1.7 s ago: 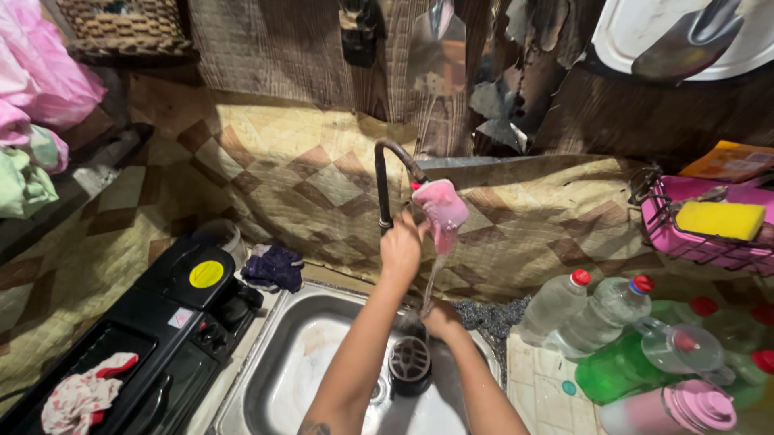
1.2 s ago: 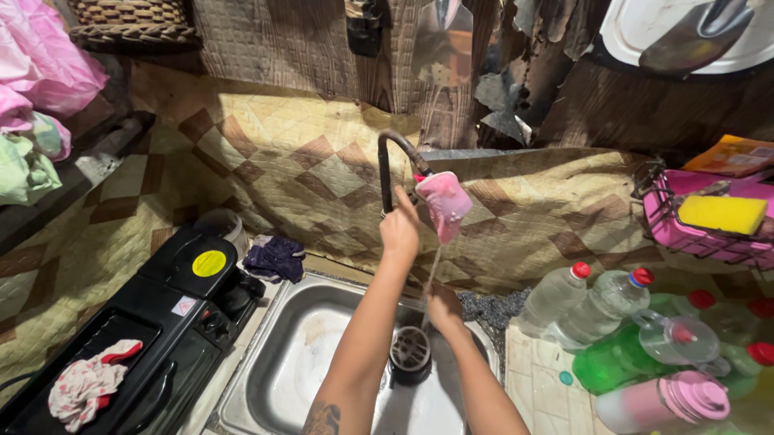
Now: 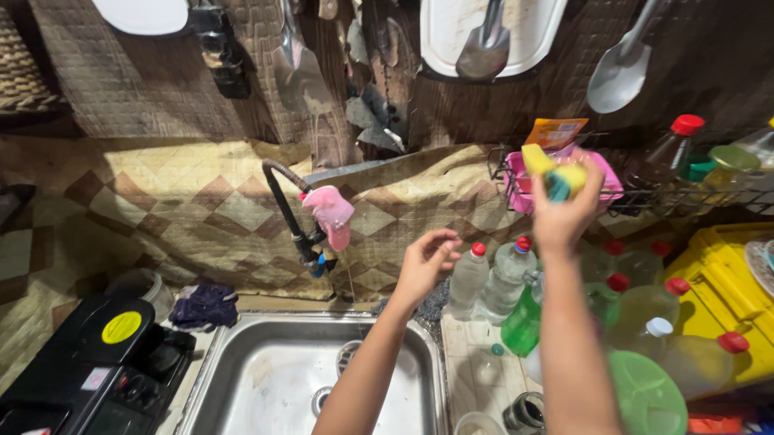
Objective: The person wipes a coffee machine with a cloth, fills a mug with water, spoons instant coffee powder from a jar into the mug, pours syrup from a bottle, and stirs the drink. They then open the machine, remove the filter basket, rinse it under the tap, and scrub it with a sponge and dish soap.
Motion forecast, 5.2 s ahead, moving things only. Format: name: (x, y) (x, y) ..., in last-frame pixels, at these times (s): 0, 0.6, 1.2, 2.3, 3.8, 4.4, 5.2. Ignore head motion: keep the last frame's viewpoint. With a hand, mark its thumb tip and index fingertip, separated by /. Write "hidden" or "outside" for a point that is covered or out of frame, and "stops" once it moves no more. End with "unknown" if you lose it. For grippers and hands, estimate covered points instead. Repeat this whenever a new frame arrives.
yellow sponge with dark green scourer: (538, 161) (423, 251) (405, 273) (402, 299) (394, 307) (397, 301) (411, 294)
yellow sponge with teal scourer: (565, 181) (457, 260) (433, 264) (424, 288) (433, 293) (423, 300) (455, 245)
left hand: (452, 239)/(456, 231) (414, 253)/(419, 244) (407, 281)/(405, 266) (392, 291)/(404, 300) (392, 301)/(384, 295) (393, 301)/(389, 291) (402, 298)/(400, 278)
right hand: (533, 177)/(574, 160) (476, 248)/(464, 233) (427, 260)/(425, 248) (418, 290)/(420, 283) (437, 290)/(421, 284) (428, 296)/(421, 296) (470, 267)/(491, 233)

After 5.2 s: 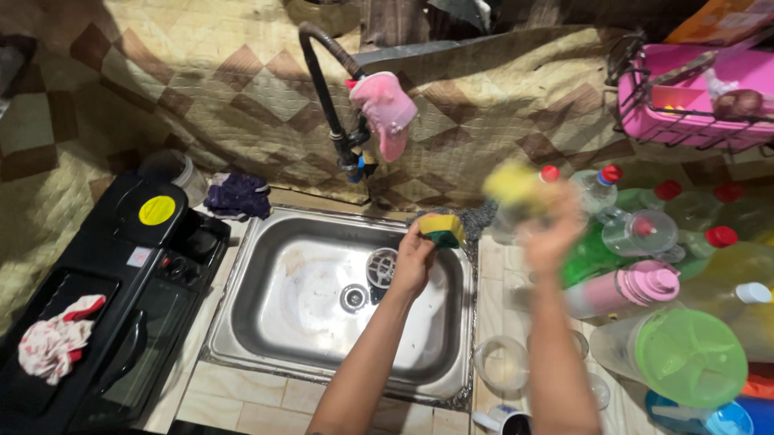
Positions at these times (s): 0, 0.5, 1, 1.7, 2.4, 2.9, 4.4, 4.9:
yellow sponge with dark green scourer: (441, 230) (512, 199) (484, 199) (340, 248) (403, 278) (627, 412) (598, 343) (383, 254)
yellow sponge with teal scourer: (514, 187) (763, 56) (761, 78) stops
clear bottle of yellow dish soap: (720, 303) (720, 303) (720, 303) (720, 303) (720, 303) (720, 303) (554, 297) (298, 228)
left hand: (435, 236)/(435, 214) (503, 208)/(502, 185) (474, 203)/(475, 185) (302, 264)/(293, 253) (380, 276)/(378, 260) (568, 367)/(584, 347) (566, 331)/(573, 290) (324, 249)/(336, 225)
right hand: (525, 215)/(563, 178) (691, 85)/(733, 74) (621, 114)/(638, 98) (339, 231)/(332, 231) (419, 248)/(405, 260) (628, 396)/(654, 401) (615, 337)/(631, 322) (402, 231)/(378, 234)

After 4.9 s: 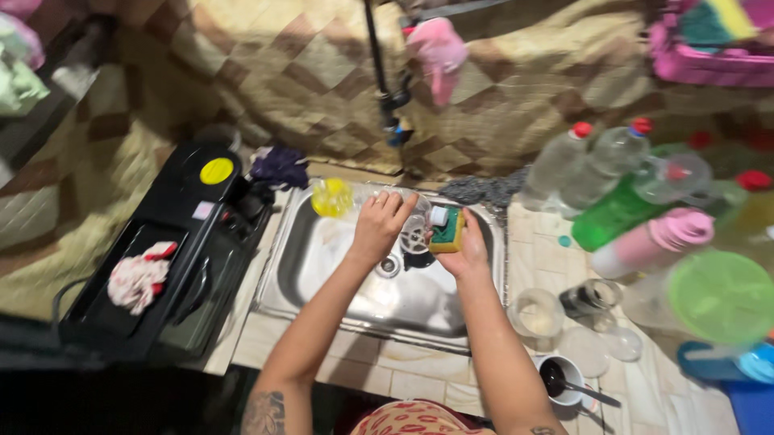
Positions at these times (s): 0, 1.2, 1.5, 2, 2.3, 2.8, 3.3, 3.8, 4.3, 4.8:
yellow sponge with dark green scourer: (446, 228) (378, 229) (375, 216) (362, 193) (358, 198) (383, 206) (393, 222) (403, 231) (480, 222) (572, 236)
clear bottle of yellow dish soap: (369, 203) (304, 184) (314, 193) (314, 186) (307, 186) (315, 159) (328, 156) (336, 170) (443, 206) (550, 215)
left hand: (400, 217)/(414, 194) (326, 198)/(338, 179) (322, 196)/(330, 175) (309, 183)/(298, 164) (306, 181)/(296, 160) (335, 177)/(348, 159) (348, 185)/(365, 166) (357, 195)/(372, 177) (433, 213)/(440, 187) (541, 205)/(553, 186)
right hand: (465, 208)/(442, 210) (391, 204)/(369, 209) (387, 194)/(367, 197) (366, 171)/(358, 176) (366, 173)/(364, 186) (398, 188)/(382, 191) (405, 203)/(386, 204) (416, 211)/(395, 214) (499, 212)/(483, 203) (593, 233)/(589, 219)

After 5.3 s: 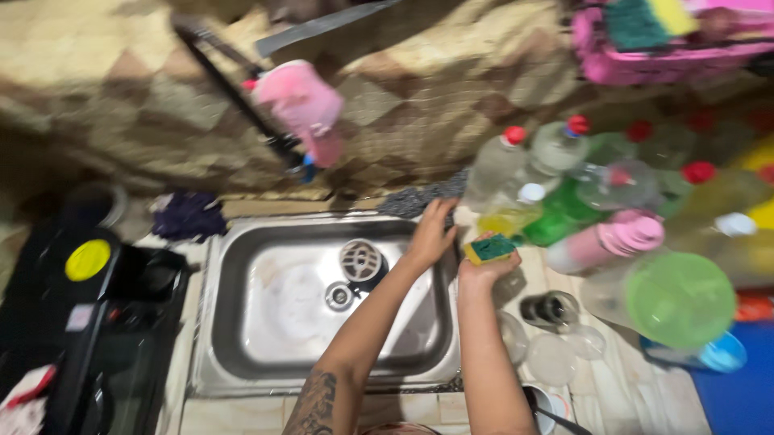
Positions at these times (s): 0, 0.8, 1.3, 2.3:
yellow sponge with dark green scourer: (491, 249) (389, 267) (387, 258) (269, 331)
round coffee filter basket: (359, 260) (360, 262) (358, 256) (294, 327)
left hand: (455, 230)/(454, 203) (347, 265)/(340, 254) (338, 254)/(338, 260) (272, 323)/(288, 298)
right hand: (516, 248)/(500, 234) (375, 253)/(380, 250) (373, 249)/(375, 247) (265, 338)/(270, 317)

